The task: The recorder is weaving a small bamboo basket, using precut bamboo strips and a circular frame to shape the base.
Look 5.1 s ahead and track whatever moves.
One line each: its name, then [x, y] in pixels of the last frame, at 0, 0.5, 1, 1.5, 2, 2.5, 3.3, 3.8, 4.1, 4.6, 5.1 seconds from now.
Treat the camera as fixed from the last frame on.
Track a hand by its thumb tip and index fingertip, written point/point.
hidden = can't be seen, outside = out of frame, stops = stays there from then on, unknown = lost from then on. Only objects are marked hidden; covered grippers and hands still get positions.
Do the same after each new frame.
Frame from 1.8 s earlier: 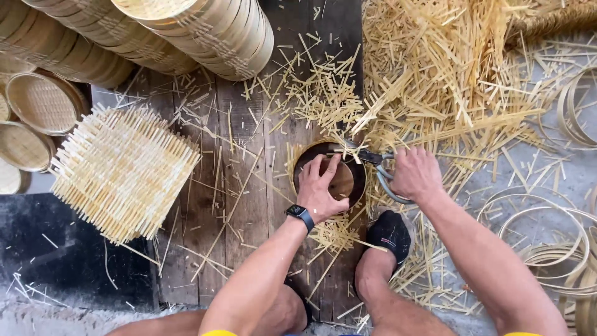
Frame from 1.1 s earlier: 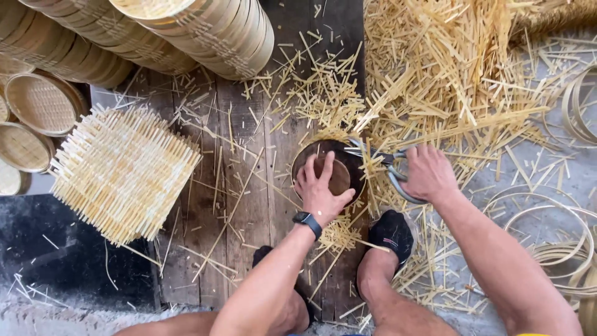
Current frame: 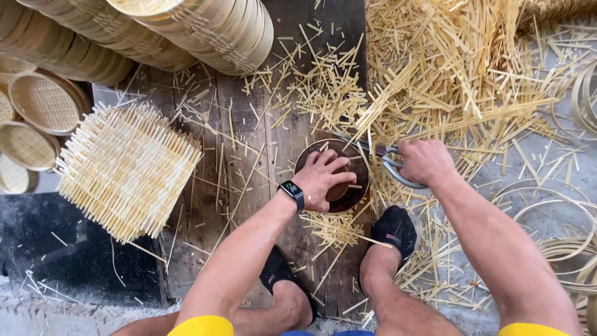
large metal scissors: [384, 154] [443, 141] [456, 151] stops
dark round wooden mold: [333, 175] [334, 175] [350, 182] [344, 186] [342, 182] [341, 185] [412, 182] [366, 183] [332, 174] stops
small round bamboo basket: [333, 175] [332, 175] [344, 183] [339, 184] [338, 180] [333, 178] [318, 164] [347, 100] outside outside outside
left hand: [324, 205]/[354, 178] [325, 146]/[310, 132] [355, 145]/[348, 143] [311, 171]/[308, 168] [314, 201]/[318, 197] [311, 192]/[316, 184] [302, 147]/[287, 138] [327, 159]/[343, 142] [185, 2]/outside outside outside
right hand: [402, 161]/[409, 153] [435, 172]/[458, 157] [376, 172]/[377, 173] [375, 185]/[374, 181] [368, 198]/[365, 200] [351, 193]/[377, 164] [457, 189]/[436, 185] [390, 183]/[385, 179] [411, 167]/[387, 175] [406, 166]/[388, 177] [403, 165]/[387, 178]

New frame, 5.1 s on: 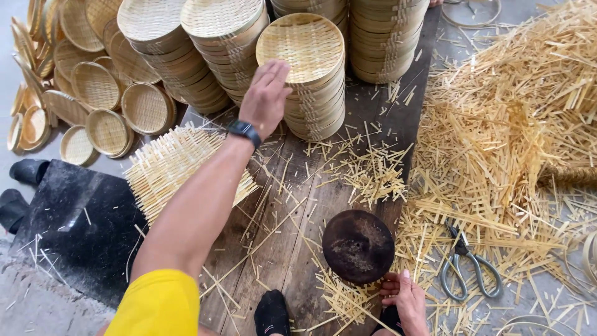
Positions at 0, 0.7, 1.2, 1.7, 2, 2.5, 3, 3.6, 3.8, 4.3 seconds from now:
woven bamboo mat: [182, 173] [176, 164] [349, 242] [350, 244] [353, 241] [347, 237] stops
thin bamboo hoop: hidden hidden hidden hidden outside [436, 271] [376, 278] [371, 285] [371, 250] [367, 251]
left hand: [285, 89]/[291, 69] [185, 177]/[185, 179] [329, 288]/[343, 272] [320, 239]/[318, 234] [324, 234]/[320, 229] [390, 214]/[393, 226] [373, 234]/[379, 244] [353, 214]/[357, 247] [332, 204]/[340, 217] [340, 209]/[338, 226]
right hand: [405, 270]/[387, 278] [388, 265]/[381, 265] [381, 261]/[385, 256] [384, 266]/[389, 260] outside [437, 327]/[435, 325] [381, 253]/[389, 235] [370, 246]/[378, 234] [431, 253]/[407, 257] [422, 247]/[397, 254]

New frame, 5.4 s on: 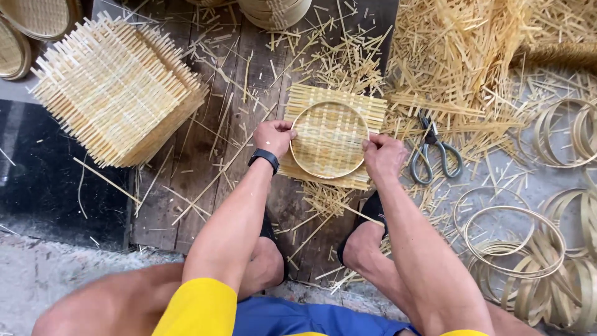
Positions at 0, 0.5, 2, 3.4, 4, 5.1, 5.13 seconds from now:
large metal scissors: [432, 146] [432, 146] [432, 146] [426, 174] [425, 181] [386, 164] [387, 167]
woven bamboo mat: [332, 136] [332, 136] [323, 137] [370, 150] [350, 148] [355, 151] [354, 151]
thin bamboo hoop: [329, 140] [330, 144] [327, 152] hidden hidden hidden hidden
left hand: [295, 132]/[290, 126] [296, 135]/[292, 131] [328, 113]/[331, 116] [351, 176]/[324, 131] [347, 186]/[345, 144] [347, 187]/[357, 152] [344, 187]/[356, 154]
right hand: [366, 142]/[370, 136] [366, 145]/[373, 140] [338, 118]/[338, 113] [418, 194]/[422, 187] [404, 193]/[397, 198] [387, 175]/[407, 169] [391, 176]/[408, 171]

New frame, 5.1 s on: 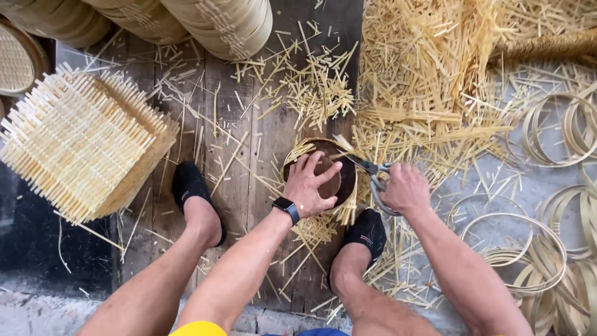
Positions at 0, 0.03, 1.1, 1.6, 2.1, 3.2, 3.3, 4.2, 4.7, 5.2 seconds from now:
large metal scissors: [375, 172] [377, 175] [375, 164] [370, 163] [373, 163] [374, 167] [380, 168] [408, 154] [436, 162] [436, 162]
left hand: [333, 201]/[339, 165] [331, 202]/[339, 168] [320, 198]/[326, 154] [333, 194]/[315, 148] [336, 201]/[331, 153] [329, 202]/[330, 158] [337, 194]/[320, 151] [327, 205]/[339, 166] [324, 146]/[321, 144] [328, 145]/[326, 146]
right hand: [377, 183]/[398, 175] [382, 184]/[400, 177] [375, 176]/[397, 165] [373, 178]/[389, 159] [374, 178]/[389, 161] [383, 178]/[393, 176] [388, 182]/[399, 176] [395, 171]/[413, 172] [382, 191]/[391, 181] [351, 180]/[351, 184]

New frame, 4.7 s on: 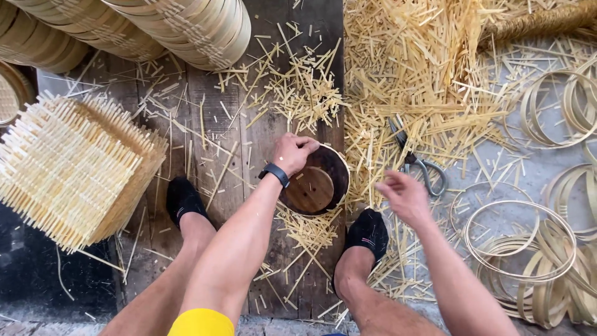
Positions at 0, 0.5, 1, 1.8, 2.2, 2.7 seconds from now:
dark round wooden mold: [313, 180] [312, 182] [312, 176] [314, 191] [346, 193] [432, 178]
woven bamboo mat: [313, 180] [313, 181] [313, 175] [309, 181] [298, 176] [291, 161]
thin bamboo hoop: [313, 180] [314, 180] [315, 173] [312, 173] [301, 170] [293, 155]
left hand: [316, 144]/[312, 142] [320, 142]/[318, 143] [285, 165]/[281, 164] [294, 182]/[293, 162] [269, 147]/[279, 157] [319, 190]/[320, 172]
right hand: [378, 186]/[387, 175] [345, 177]/[346, 181] [348, 180]/[348, 181] [330, 193]/[353, 164] [370, 189]/[367, 159] [409, 175]/[450, 150]

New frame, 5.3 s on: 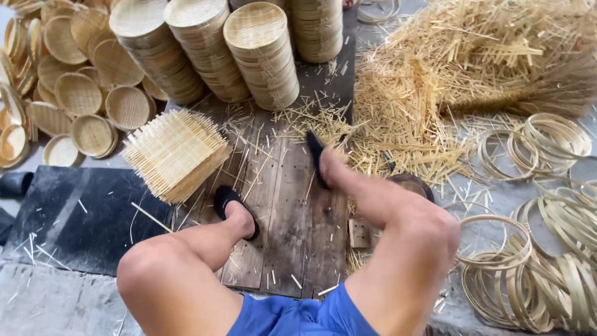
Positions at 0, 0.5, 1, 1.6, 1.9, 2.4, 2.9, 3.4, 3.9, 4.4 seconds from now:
large metal scissors: [392, 192] [392, 192] [392, 192] [392, 192] [392, 192] [403, 225] [396, 240] [439, 117] [397, 215] [391, 224]
dark round wooden mold: [410, 189] [410, 189] [410, 189] [405, 214] [386, 184] [319, 189] [308, 183] [295, 196] [290, 172] [283, 181]

